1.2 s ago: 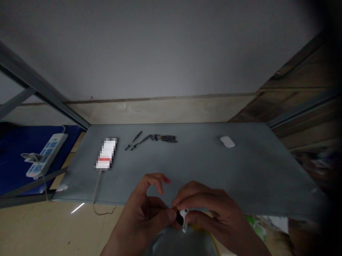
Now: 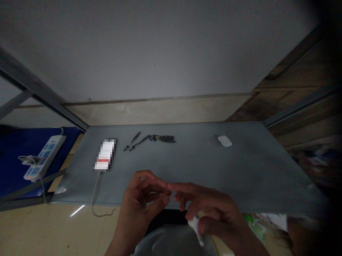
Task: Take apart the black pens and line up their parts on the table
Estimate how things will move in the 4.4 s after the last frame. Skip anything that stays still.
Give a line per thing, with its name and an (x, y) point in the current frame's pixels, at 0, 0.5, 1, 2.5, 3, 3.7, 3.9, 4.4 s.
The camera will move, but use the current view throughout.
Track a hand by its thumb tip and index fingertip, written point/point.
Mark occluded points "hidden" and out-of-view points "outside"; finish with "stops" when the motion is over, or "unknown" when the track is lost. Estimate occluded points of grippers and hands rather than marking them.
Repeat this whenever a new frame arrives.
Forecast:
white wireless earbud: (196, 228) (189, 232) (183, 239) (179, 201) (179, 196) (184, 206) (187, 210) (176, 195)
left hand: (169, 195)/(156, 183) (159, 188)/(154, 180) (161, 191)/(163, 201) (184, 216)/(184, 194) (185, 210)/(182, 188) (189, 215)/(190, 195) (186, 216)/(193, 201) (183, 209)/(180, 187)
right hand: (197, 229)/(187, 221) (192, 236)/(181, 226) (187, 247)/(175, 235) (184, 200)/(179, 194) (185, 194)/(182, 193) (188, 196)/(180, 191) (189, 193)/(181, 203) (185, 190)/(186, 203)

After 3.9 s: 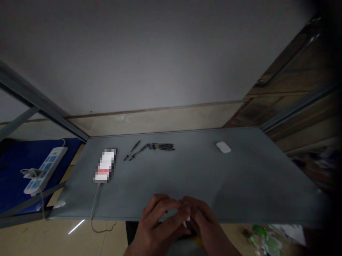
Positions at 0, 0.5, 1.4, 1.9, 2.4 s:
white wireless earbud: (186, 221) (174, 205) (177, 208) stops
left hand: (186, 228)/(190, 211) (182, 220)/(177, 197) (188, 229)/(183, 199) (185, 227)/(182, 200) (181, 223)/(181, 200)
right hand: (187, 203)/(181, 215) (184, 199)/(185, 214) (183, 202)/(179, 208) (179, 206)/(182, 222) (180, 209)/(183, 225)

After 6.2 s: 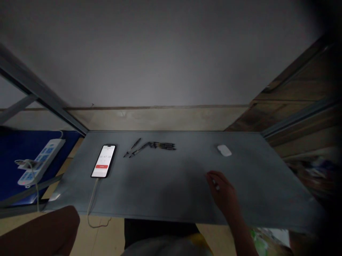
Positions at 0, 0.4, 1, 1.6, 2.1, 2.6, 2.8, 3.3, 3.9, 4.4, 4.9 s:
black pen: (165, 148) (165, 148) (161, 152) (163, 161) hidden hidden hidden (167, 180) (165, 161) (162, 154) (151, 153)
black pen barrel: hidden hidden hidden hidden hidden hidden hidden hidden hidden (178, 152) (185, 149)
thin pen ink refill: hidden hidden hidden hidden hidden hidden hidden hidden hidden (167, 153) (158, 152)
right hand: (207, 176)/(205, 176) (175, 160)/(172, 151) (170, 154)/(168, 150) (174, 162)/(168, 159) (180, 208)/(173, 210) unknown

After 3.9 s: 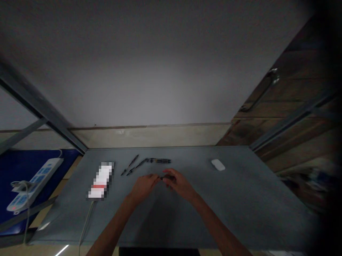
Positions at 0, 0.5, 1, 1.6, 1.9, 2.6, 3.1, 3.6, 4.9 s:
black pen: (161, 178) (159, 170) (148, 170) (149, 172) (156, 178) (147, 181) stops
black pen barrel: hidden (173, 168) (180, 165) (176, 165) stops
thin pen ink refill: hidden (163, 169) (154, 168) (155, 171) (163, 177) (164, 179) stops
left hand: (159, 179)/(158, 181) (155, 172)/(157, 171) (147, 171)/(149, 170) (149, 174)/(150, 174) (156, 178)/(157, 178) (156, 179)/(155, 178) (156, 180)/(155, 180) (155, 179)/(155, 181) (155, 180)/(153, 184)
right hand: (164, 179)/(163, 177) (170, 169)/(167, 167) (179, 164)/(177, 162) (174, 165)/(172, 164) (168, 173)/(163, 176) (169, 175)/(164, 179) stops

